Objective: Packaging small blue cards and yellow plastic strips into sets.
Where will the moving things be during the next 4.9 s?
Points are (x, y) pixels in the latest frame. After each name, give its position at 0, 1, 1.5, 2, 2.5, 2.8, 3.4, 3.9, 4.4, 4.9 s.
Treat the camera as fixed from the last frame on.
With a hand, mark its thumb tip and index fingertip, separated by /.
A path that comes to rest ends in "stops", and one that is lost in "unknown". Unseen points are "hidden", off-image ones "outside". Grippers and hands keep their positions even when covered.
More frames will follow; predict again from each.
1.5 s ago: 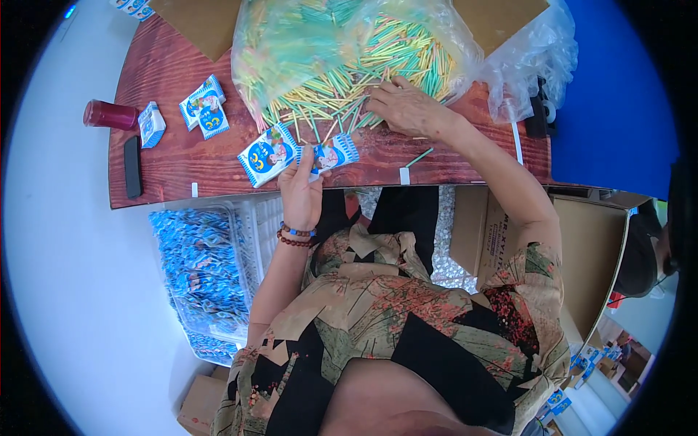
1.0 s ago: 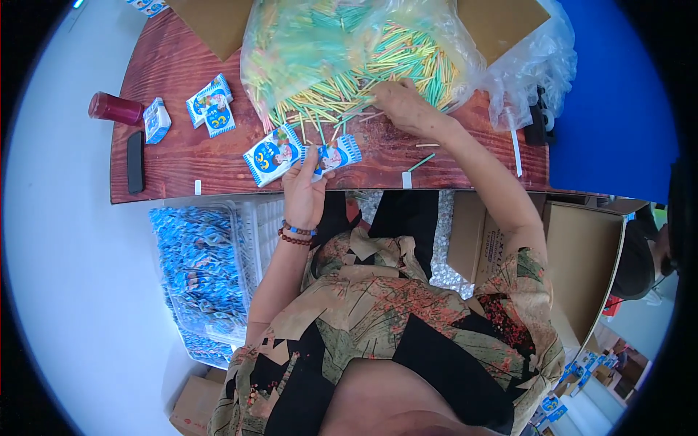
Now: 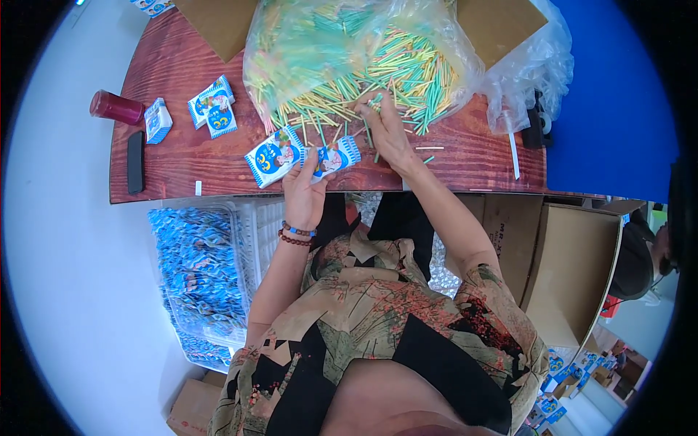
blue and white printed packet: (334, 157) (335, 137) (330, 141) (314, 125) (234, 118) (221, 110) (219, 120) stops
blue and white printed packet: (275, 156) (275, 156) (275, 156) (275, 156) (275, 156) (275, 156) (269, 150) (261, 137) (295, 144) (327, 154)
bunch of yellow and green sticks: (374, 102) (384, 107) (366, 121) (327, 102) hidden hidden hidden hidden hidden hidden
left hand: (309, 154)/(317, 152) (313, 138)/(324, 136) (308, 137)/(320, 131) (294, 132)/(310, 115) (233, 131)/(231, 123) (227, 143)/(214, 139) (270, 150)/(255, 146) (256, 142)/(245, 135) (286, 137)/(286, 133) (304, 146)/(306, 142)
right hand: (365, 108)/(362, 104) (388, 101)/(382, 92) (360, 117)/(357, 111) (328, 119)/(325, 89) (239, 109)/(244, 102) (224, 103)/(226, 89) (293, 135)/(297, 120) (283, 124)/(286, 103) (316, 137)/(317, 135) (340, 150)/(339, 150)

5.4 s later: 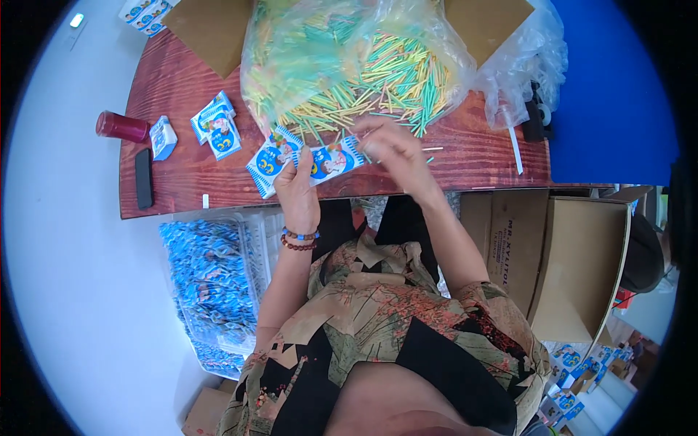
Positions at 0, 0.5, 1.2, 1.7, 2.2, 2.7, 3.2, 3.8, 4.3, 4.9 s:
blue and white printed packet: (333, 160) (338, 174) (340, 175) (340, 175) (337, 174) (330, 163) (330, 147) (329, 144) (318, 138) (294, 137)
bunch of yellow and green sticks: hidden hidden (402, 72) (407, 60) (378, 89) (380, 104) (369, 112) (355, 121) (325, 119) (288, 119)
left hand: (303, 152)/(311, 151) (315, 168)/(319, 166) (318, 169)/(324, 165) (319, 169)/(324, 165) (316, 169)/(319, 164) (305, 161)/(313, 155) (301, 145)/(313, 138) (307, 143)/(315, 133) (296, 143)/(304, 125) (272, 146)/(285, 127)
right hand: (369, 145)/(365, 141) (409, 83)/(392, 75) (404, 80)/(396, 71) (407, 69)/(403, 57) (370, 89)/(367, 87) (374, 96)/(363, 97) (379, 102)/(369, 98) (352, 121)/(339, 112) (333, 109)/(309, 88) (278, 113)/(266, 92)

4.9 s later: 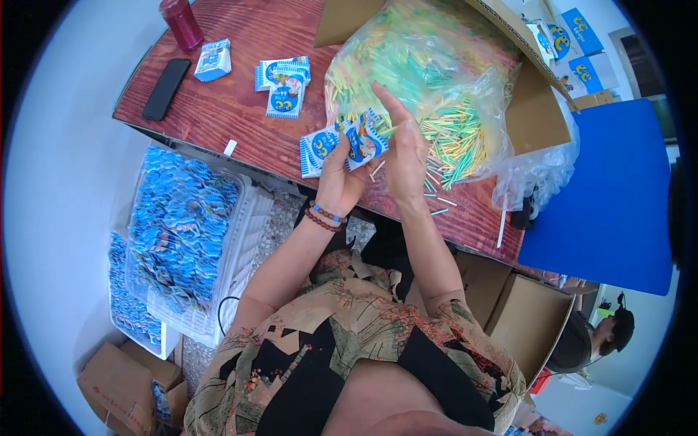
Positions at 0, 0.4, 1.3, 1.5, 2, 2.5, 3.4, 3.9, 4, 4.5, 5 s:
blue and white printed packet: (363, 138) (322, 122) (285, 101) stops
blue and white printed packet: (325, 147) (325, 147) (329, 152) (330, 148) (354, 139) (372, 165) (376, 170) (378, 177) (377, 178) (382, 182) (382, 182)
left hand: (340, 136)/(354, 125) (301, 125)/(315, 114) (308, 142)/(293, 129) (319, 145)/(306, 136) (340, 142)/(336, 135) (363, 156)/(364, 151) (356, 160)/(362, 161) (353, 164)/(361, 166) (354, 165)/(361, 167) (360, 170)/(365, 168) (362, 170)/(367, 168)
right hand: (405, 119)/(387, 92) (358, 109)/(350, 108) (345, 106)/(355, 107) (401, 137)/(406, 136) (369, 142)/(366, 137) (383, 166)/(382, 162) (434, 162)/(432, 155) (444, 141)/(439, 126) (444, 140)/(440, 125) (444, 134)/(447, 118) (453, 130)/(456, 121)

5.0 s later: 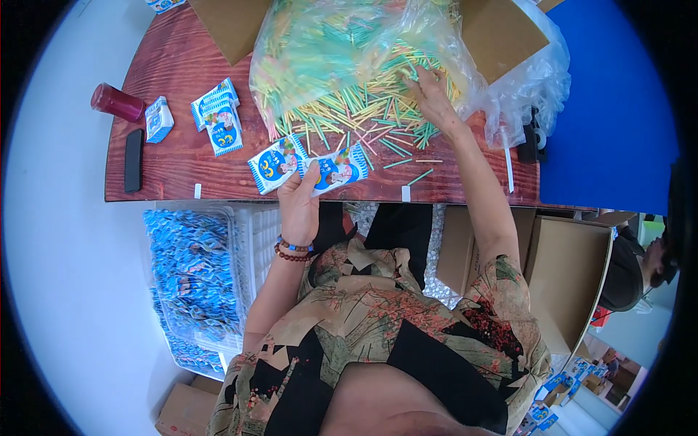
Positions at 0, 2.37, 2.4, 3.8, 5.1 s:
blue and white printed packet: (339, 169) (347, 133) (347, 133) (224, 122) (220, 141)
bunch of yellow and green sticks: (411, 74) (384, 111) (384, 111) hidden hidden
left hand: (313, 166)/(318, 161) (322, 131)/(335, 129) (322, 131)/(336, 128) (222, 153)/(210, 147) (258, 157)/(249, 153)
right hand: (408, 80)/(410, 68) (379, 102)/(366, 101) (380, 100)/(366, 101) (231, 110)/(235, 114) (291, 132)/(291, 124)

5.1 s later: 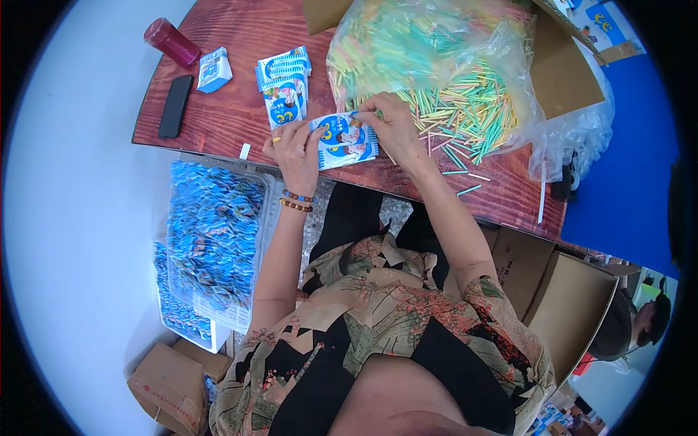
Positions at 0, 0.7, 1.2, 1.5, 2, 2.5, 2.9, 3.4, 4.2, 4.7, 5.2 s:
blue and white printed packet: (342, 134) (389, 143) (404, 149) (415, 150) (412, 156) (416, 168) (412, 170) (412, 172) (414, 152) (415, 143) (410, 136)
bunch of yellow and green sticks: hidden hidden hidden hidden hidden hidden hidden (463, 76) (478, 117) (468, 135) (434, 122)
left hand: (321, 132)/(313, 125) (370, 135)/(372, 130) (372, 135)/(378, 136) (380, 137)/(388, 139) (387, 140)/(396, 143) (390, 151)/(399, 158) (385, 155)/(393, 161) (389, 158)/(395, 160) (388, 143)/(397, 147) (389, 136)/(400, 138) (383, 131)/(396, 124)
right hand: (361, 117)/(363, 109) (400, 141)/(395, 137) (421, 163)/(425, 149) (430, 167)/(432, 149) (415, 181)/(417, 159) (463, 129)/(458, 124) (462, 85)/(461, 75) (462, 87)/(459, 75) (490, 109)/(482, 101) (474, 133)/(472, 123) (451, 128)/(438, 99)

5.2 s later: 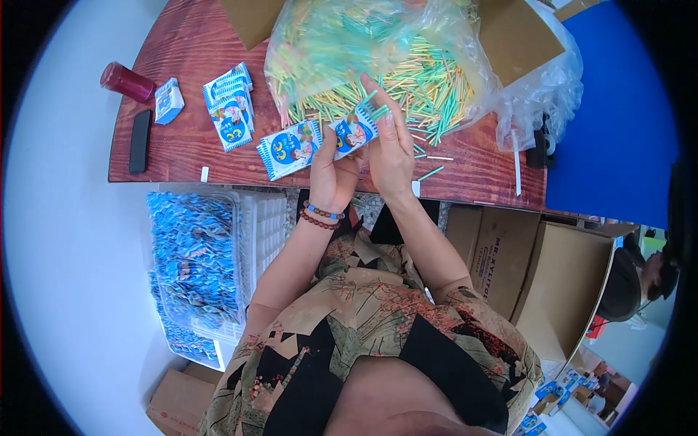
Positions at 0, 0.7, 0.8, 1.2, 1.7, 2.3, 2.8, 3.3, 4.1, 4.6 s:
blue and white printed packet: (353, 130) (289, 116) (270, 119) (233, 121) (234, 128) stops
blue and white printed packet: (291, 148) (291, 148) (291, 148) (291, 148) (297, 140) (324, 138) (346, 143) (358, 155) (360, 163) (360, 163)
left hand: (327, 130)/(340, 120) (275, 125)/(284, 111) (266, 127)/(270, 115) (240, 146)/(228, 141) (278, 143)/(267, 140) (303, 136)/(305, 130) (320, 134)/(328, 135) (333, 148)/(344, 153) (341, 153)/(349, 152) (340, 153)/(347, 152)
right hand: (386, 113)/(371, 87) (321, 95)/(317, 80) (279, 119)/(284, 105) (236, 115)/(242, 102) (314, 125)/(323, 114) (337, 134)/(335, 131) (389, 138)/(385, 128) (400, 119)/(398, 110) (407, 71)/(404, 62) (419, 62)/(419, 51)

